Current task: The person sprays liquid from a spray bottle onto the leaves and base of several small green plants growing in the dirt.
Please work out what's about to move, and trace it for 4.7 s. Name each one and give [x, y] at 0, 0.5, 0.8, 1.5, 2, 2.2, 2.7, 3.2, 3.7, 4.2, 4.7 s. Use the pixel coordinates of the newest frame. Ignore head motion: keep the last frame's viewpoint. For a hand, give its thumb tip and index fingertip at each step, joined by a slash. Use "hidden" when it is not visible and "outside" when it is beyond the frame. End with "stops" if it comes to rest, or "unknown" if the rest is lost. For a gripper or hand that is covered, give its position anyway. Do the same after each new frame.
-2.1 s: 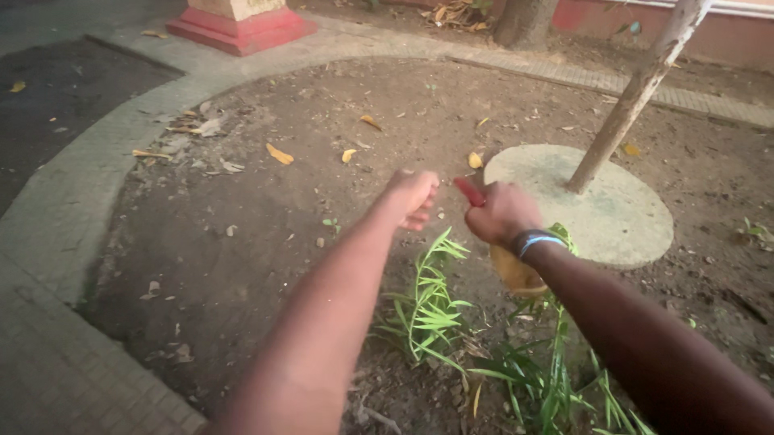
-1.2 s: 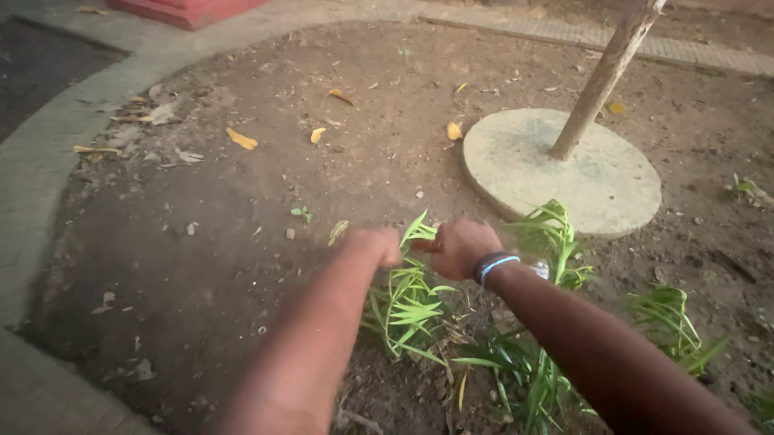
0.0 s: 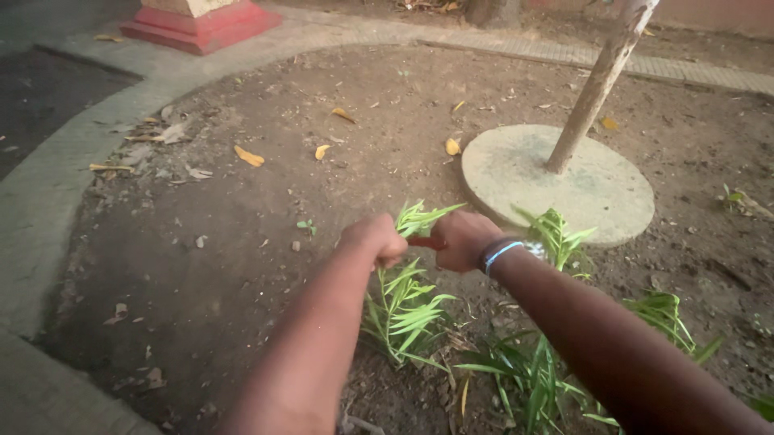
amber spray bottle with red trigger: [502, 249] [507, 241] [499, 250] [492, 258] [484, 254] [490, 256] [480, 253] [480, 260] [473, 263] [464, 297] [463, 296]
small green narrow-leaved plant: [399, 290] [396, 290] [396, 289] [392, 281] [391, 278] [388, 277] [387, 276] stops
left hand: [391, 260]/[387, 261] [385, 253]/[381, 253] [384, 238]/[380, 239] [386, 223]/[383, 218] [387, 207]/[384, 205] stops
right hand: [446, 255]/[432, 250] [433, 249]/[451, 252] [440, 244]/[424, 239] [442, 211]/[425, 202] [436, 210]/[432, 217] [441, 204]/[451, 213] [447, 209]/[450, 201] [431, 221]/[448, 206] [418, 258]/[425, 256] [408, 283]/[423, 279] [413, 281]/[423, 284]

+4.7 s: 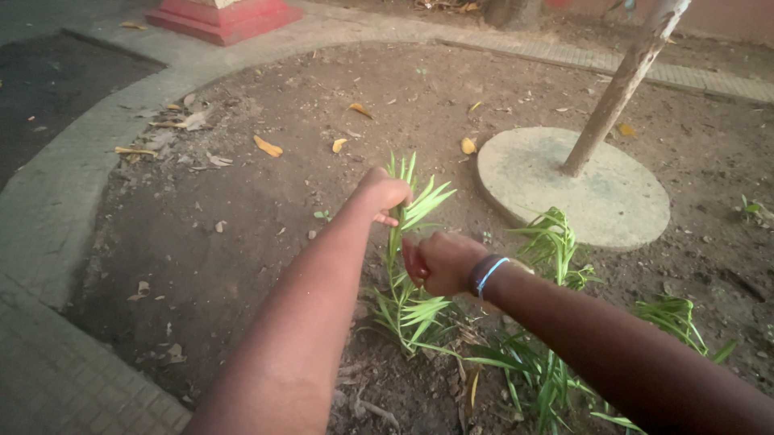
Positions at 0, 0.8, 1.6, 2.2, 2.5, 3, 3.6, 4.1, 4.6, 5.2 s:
amber spray bottle with red trigger: [476, 288] [478, 308] [475, 306] [476, 312] [476, 305] [469, 311] [487, 374] [505, 374] [503, 392] [519, 405]
right hand: [428, 270]/[437, 274] [417, 282]/[438, 285] [419, 285]/[435, 286] [415, 287]/[432, 281] [418, 278]/[437, 286] [415, 280]/[431, 283] [429, 352]/[432, 356] [437, 361]/[448, 360] [437, 376]/[447, 373] [450, 393]/[456, 388]

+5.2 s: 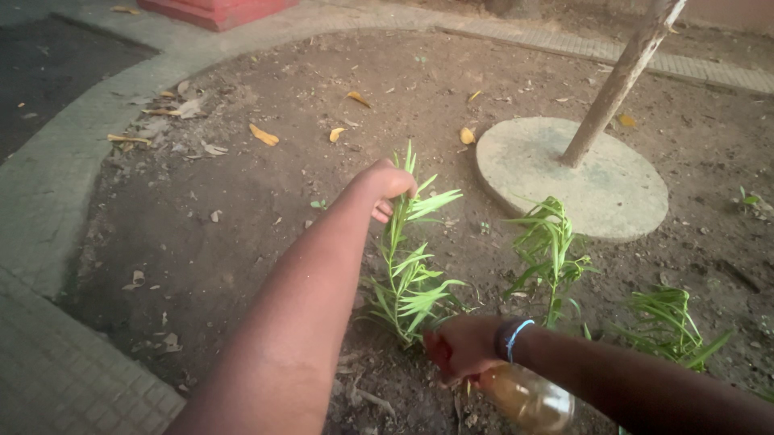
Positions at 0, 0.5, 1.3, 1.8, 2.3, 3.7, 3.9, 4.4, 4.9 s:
amber spray bottle with red trigger: [514, 390] [514, 381] [494, 360] [484, 319] [484, 297] [493, 296] [480, 295] [489, 298] [480, 275]
left hand: [411, 195]/[402, 190] [412, 195]/[403, 191] [411, 195]/[403, 192] [410, 195]/[405, 190] [406, 194]/[403, 191] [421, 214]/[409, 208] [409, 224]/[400, 219] [416, 206]/[417, 206] [416, 189]/[420, 177]
right hand: [445, 380]/[451, 375] [445, 363]/[446, 364] [425, 336]/[432, 340] [424, 277]/[434, 284] [419, 259]/[432, 259] [424, 242]/[443, 265] [425, 251]/[444, 262] [436, 266]/[445, 276] [431, 236]/[441, 243]

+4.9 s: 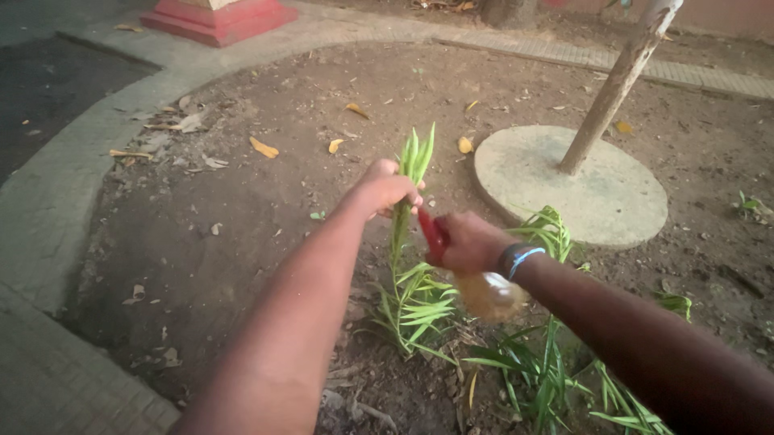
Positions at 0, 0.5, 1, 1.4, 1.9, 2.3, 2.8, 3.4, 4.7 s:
amber spray bottle with red trigger: [481, 285] [462, 240] [487, 240] [498, 246] [502, 251] [505, 266] [501, 260] [500, 257] [515, 276]
left hand: [415, 199]/[419, 187] [408, 173]/[421, 163] [410, 170]/[416, 167] [405, 172]/[418, 165] [407, 174]/[419, 164] [408, 172]/[419, 164] [411, 169]/[422, 163] [413, 168]/[421, 165] [395, 186]/[392, 181]
right hand: [431, 246]/[441, 253] [425, 192]/[421, 177] [435, 162]/[431, 187] [439, 154]/[446, 200] [437, 165]/[445, 207] [432, 183]/[451, 230] [431, 178]/[450, 224] [440, 171]/[451, 222] [438, 193]/[455, 239]

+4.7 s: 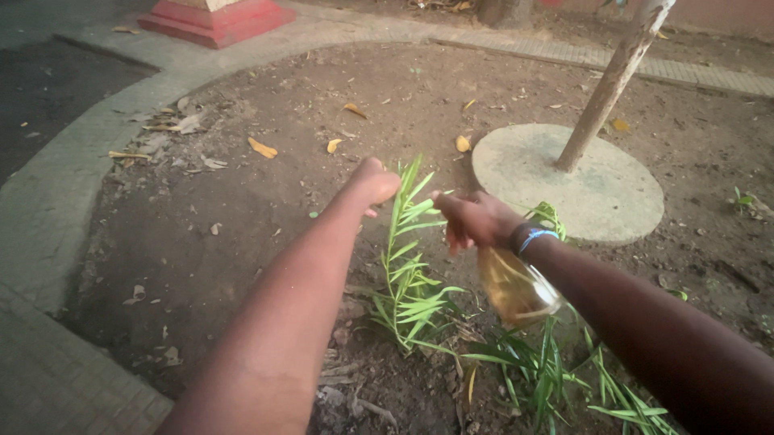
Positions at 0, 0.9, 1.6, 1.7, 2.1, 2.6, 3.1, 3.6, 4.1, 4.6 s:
amber spray bottle with red trigger: [512, 275] [407, 227] [418, 270] [424, 271] [449, 285] [446, 277] [441, 280] [440, 279] [435, 274] [430, 278]
small green narrow-leaved plant: [402, 263] [426, 323] stops
small green narrow-leaved plant: [548, 320] [548, 320] [548, 320] [548, 320] [548, 320] [545, 308] [544, 306] stops
left hand: [392, 188]/[389, 183] [436, 174]/[442, 169] [473, 220]/[472, 219] [481, 223]/[481, 223] [505, 231]/[510, 234] [498, 225]/[501, 210] [496, 228]/[499, 230] [498, 227]/[504, 227] [493, 216]/[499, 222] [492, 225]/[499, 222]
right hand: [434, 194]/[452, 240] [429, 135]/[421, 161] [534, 175]/[551, 195] [535, 169]/[554, 188] [540, 172]/[555, 188] [513, 259]/[513, 219] [521, 247]/[511, 212] [520, 246]/[514, 216] [516, 242]/[518, 214] [515, 214]/[516, 208]

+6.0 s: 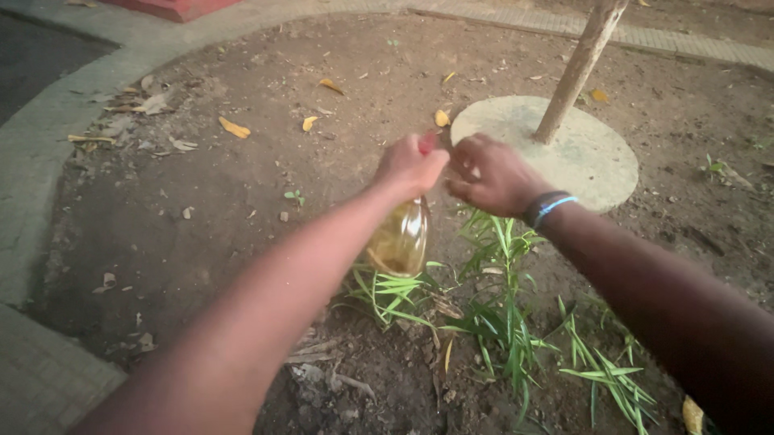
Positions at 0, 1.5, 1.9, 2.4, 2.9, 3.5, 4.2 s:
amber spray bottle with red trigger: [403, 225] [478, 307] [446, 360] [415, 349] [421, 344] [427, 352] [425, 352]
small green narrow-leaved plant: [389, 289] [389, 289] [389, 289] [390, 220] [400, 224] [403, 231] [402, 231]
left hand: [439, 160]/[422, 149] [323, 269]/[316, 258] [322, 303]/[329, 284] [374, 272]/[376, 261] [384, 278]/[385, 278] [379, 290]/[377, 289] [384, 279]/[379, 281]
right hand: [452, 182]/[453, 165] [407, 269]/[407, 265] [425, 327]/[430, 294] [391, 318]/[391, 310] [410, 302]/[409, 303] [412, 305]/[412, 306] [406, 314]/[407, 312]

